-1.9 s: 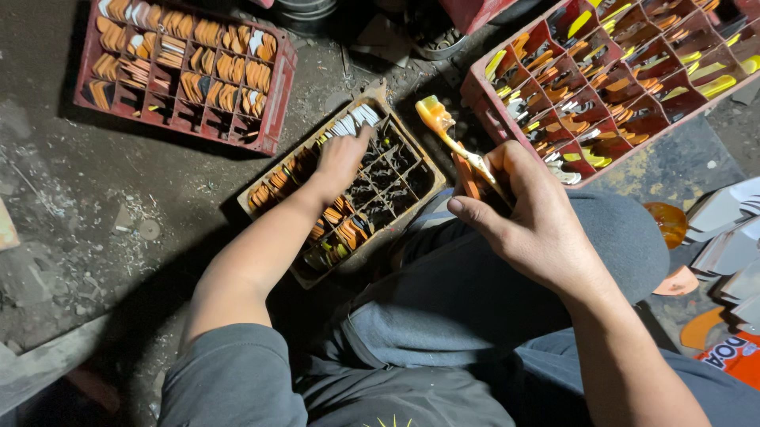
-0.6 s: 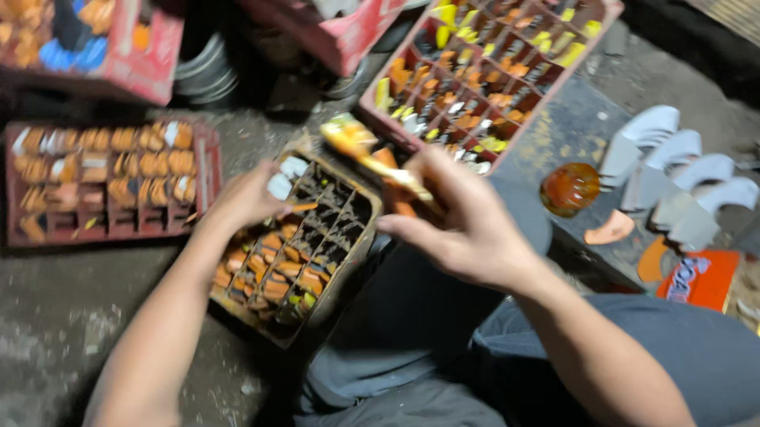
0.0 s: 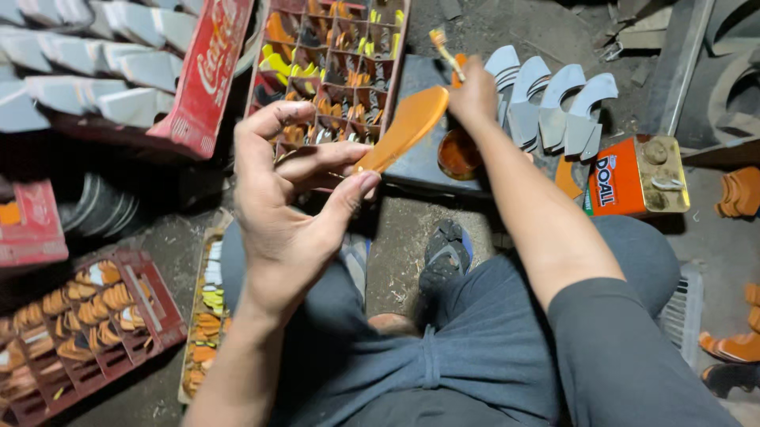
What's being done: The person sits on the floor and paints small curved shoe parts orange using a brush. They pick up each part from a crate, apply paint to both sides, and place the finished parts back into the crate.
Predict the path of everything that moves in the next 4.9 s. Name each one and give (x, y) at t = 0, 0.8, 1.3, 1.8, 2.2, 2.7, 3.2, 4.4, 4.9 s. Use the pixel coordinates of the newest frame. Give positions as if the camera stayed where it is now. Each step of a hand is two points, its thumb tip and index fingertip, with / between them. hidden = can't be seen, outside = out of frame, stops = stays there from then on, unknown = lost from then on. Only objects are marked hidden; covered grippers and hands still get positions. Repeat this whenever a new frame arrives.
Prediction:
glue-coated toothbrush: (452, 63) (562, 17) (549, 66) (521, 58) (522, 58) (514, 94) (502, 84) (466, 103) (507, 147)
stack of curved orange pieces: (406, 128) (483, 110) (505, 149) (475, 146) (478, 143) (455, 158) (450, 138) (453, 151) (418, 132)
curved red-orange piece: (458, 71) (453, 97) stops
left hand: (363, 181)/(298, 120) (428, 134)/(424, 61) (471, 179)/(488, 122) (457, 150)/(460, 137) (456, 160)/(449, 135) (425, 134)/(458, 157) (429, 141)/(445, 131) (448, 188)/(460, 181) (413, 167)/(420, 164)
right hand: (440, 84)/(465, 68) (544, 43)/(531, 49) (506, 105)/(505, 113) (502, 99)/(480, 106) (499, 104)/(485, 110) (483, 124)/(484, 125) (476, 123)/(477, 74) (474, 137)/(458, 100) (526, 151)/(528, 143)

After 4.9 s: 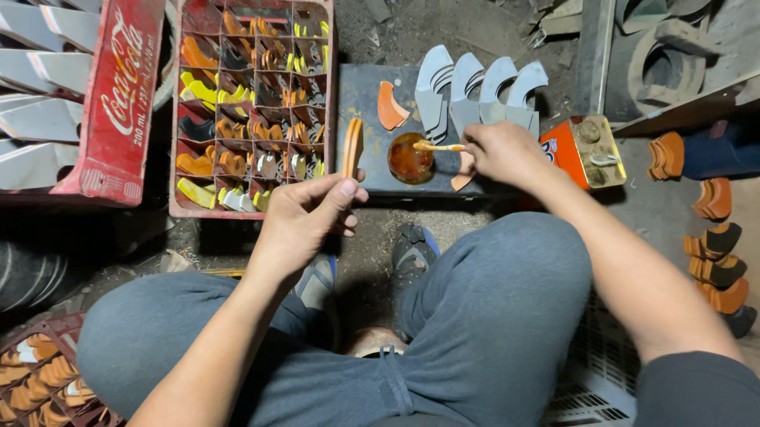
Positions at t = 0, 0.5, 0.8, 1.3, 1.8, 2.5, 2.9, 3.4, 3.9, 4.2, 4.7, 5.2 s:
glue-coated toothbrush: (449, 147) (420, 156) (428, 153) (465, 127) (471, 133) (448, 148) (441, 175) (483, 144) (420, 171) (417, 168) (417, 165) (396, 191)
stack of curved orange pieces: (353, 149) (347, 166) (349, 162) (345, 158) (352, 154) (346, 164) (349, 159) (373, 154) (366, 149) (352, 154) (352, 164) (360, 171)
left hand: (352, 187)/(362, 181) (350, 203)/(348, 185) (350, 200)/(349, 185) (349, 197)/(343, 179) (351, 193)/(339, 163) (348, 199)/(331, 170) (341, 198)/(330, 167) (352, 189)/(346, 160) (353, 187)/(340, 162) (341, 194)/(327, 167) (336, 201)/(326, 173) (343, 205)/(332, 182)
right hand: (467, 148)/(468, 140) (441, 163)/(432, 154) (449, 155)/(436, 148) (480, 150)/(478, 140) (485, 161)/(482, 151) (468, 169)/(467, 156) (456, 180)/(454, 171) (523, 175)/(520, 155) (454, 196)/(452, 181) (445, 196)/(443, 180) (445, 196)/(443, 181) (437, 202)/(435, 188)

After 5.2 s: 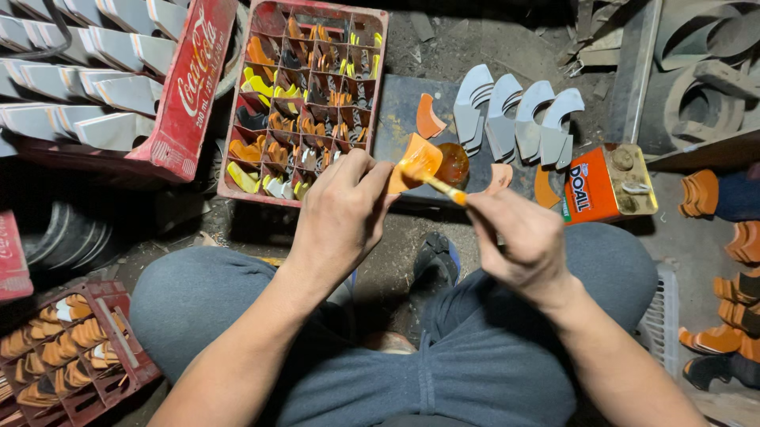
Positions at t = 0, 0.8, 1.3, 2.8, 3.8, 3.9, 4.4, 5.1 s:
glue-coated toothbrush: (444, 187) (480, 155) (447, 184) (440, 186) (579, 115) (573, 125) (460, 164) (565, 128)
stack of curved orange pieces: (414, 164) (419, 171) (409, 161) (411, 158) (420, 163) (415, 155) (399, 144) (399, 151)
left hand: (394, 195)/(388, 171) (387, 196)/(389, 173) (383, 193)/(382, 165) (376, 192)/(384, 158) (392, 196)/(395, 178) (395, 186)/(405, 188) (364, 179)/(374, 137) (376, 180)/(379, 153)
right hand: (482, 202)/(483, 187) (495, 193)/(496, 178) (490, 199)/(490, 185) (472, 207)/(474, 195) (586, 157)/(599, 153) (577, 170)/(593, 166) (488, 191)/(497, 179) (568, 160)/(586, 159)

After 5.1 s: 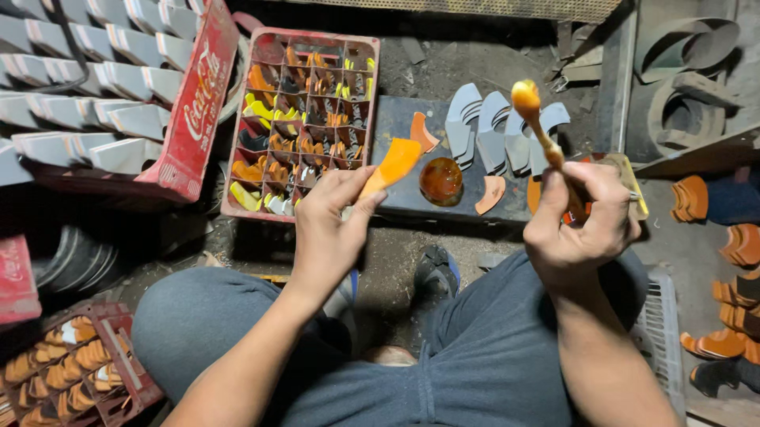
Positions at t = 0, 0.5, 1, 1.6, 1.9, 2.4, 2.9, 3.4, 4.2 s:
glue-coated toothbrush: (544, 140) (412, 178) (438, 154) (436, 153) (426, 162) (408, 181) (438, 155) (409, 175) (414, 175)
stack of curved orange pieces: (393, 166) (389, 156) (383, 158) (382, 155) (370, 152) (372, 151) (373, 154) (378, 156) (378, 160)
left hand: (372, 194)/(374, 169) (362, 180)/(391, 192) (362, 180)/(387, 190) (361, 179)/(382, 187) (352, 177)/(375, 183) (352, 179)/(377, 184) (351, 178)/(376, 184) (358, 181)/(382, 187) (357, 185)/(380, 192)
right hand: (549, 169)/(565, 168) (444, 200)/(445, 182) (452, 190)/(453, 175) (448, 191)/(450, 176) (441, 199)/(441, 183) (440, 201)/(441, 183) (451, 192)/(451, 175) (440, 197)/(443, 178) (444, 194)/(445, 179)

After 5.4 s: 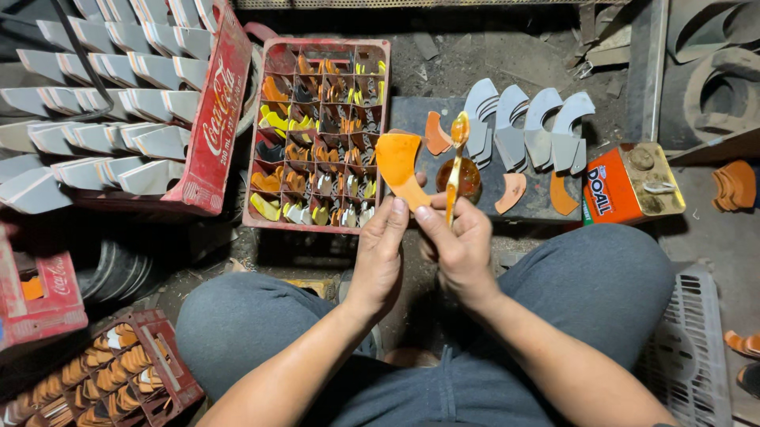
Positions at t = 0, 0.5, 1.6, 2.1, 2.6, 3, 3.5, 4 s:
glue-coated toothbrush: (455, 176) (485, 189) (441, 199) (435, 201) (443, 196) (431, 210) (464, 172) (437, 203)
stack of curved orange pieces: (399, 166) (451, 228) (395, 192) (396, 196) (398, 200) stops
left hand: (399, 201)/(415, 177) (418, 263)/(444, 195) (383, 229)/(375, 188) (382, 229)/(376, 190) (382, 231)/(376, 194) (381, 231)/(376, 195) (382, 233)/(377, 196) (381, 227)/(378, 196)
right hand: (425, 210)/(423, 208) (492, 240)/(492, 235) (461, 222)/(460, 207) (463, 218)/(463, 209) (462, 214)/(463, 203) (461, 220)/(462, 211) (478, 201)/(481, 194) (466, 214)/(469, 203)

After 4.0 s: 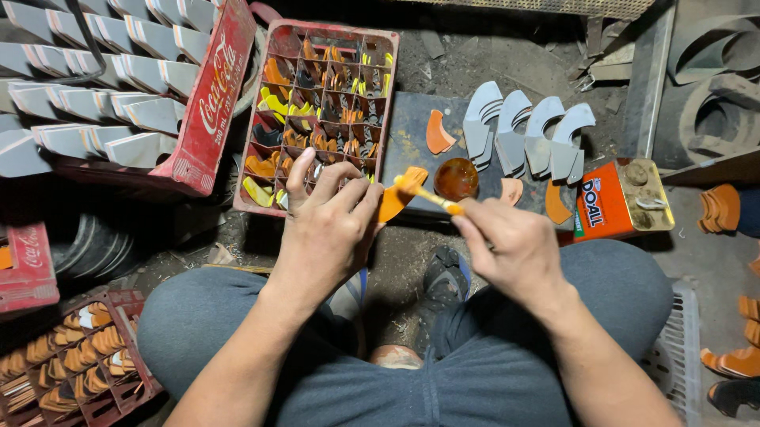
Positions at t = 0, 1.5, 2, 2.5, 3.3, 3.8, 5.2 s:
glue-coated toothbrush: (437, 199) (455, 173) (425, 215) (447, 182) (432, 204) (449, 173) (475, 170)
stack of curved orange pieces: (399, 195) (392, 209) (385, 207) (380, 206) (383, 208) (396, 215) (432, 244)
left hand: (378, 218)/(378, 186) (369, 236)/(402, 230) (361, 234)/(397, 227) (355, 232)/(392, 224) (356, 231)/(394, 229) (377, 251)/(408, 244) (410, 307)/(402, 225)
right hand: (466, 212)/(470, 202) (467, 205)/(466, 191) (457, 222)/(453, 208) (466, 210)/(465, 198) (460, 219)/(455, 203) (467, 202)/(467, 188) (466, 225)/(454, 213)

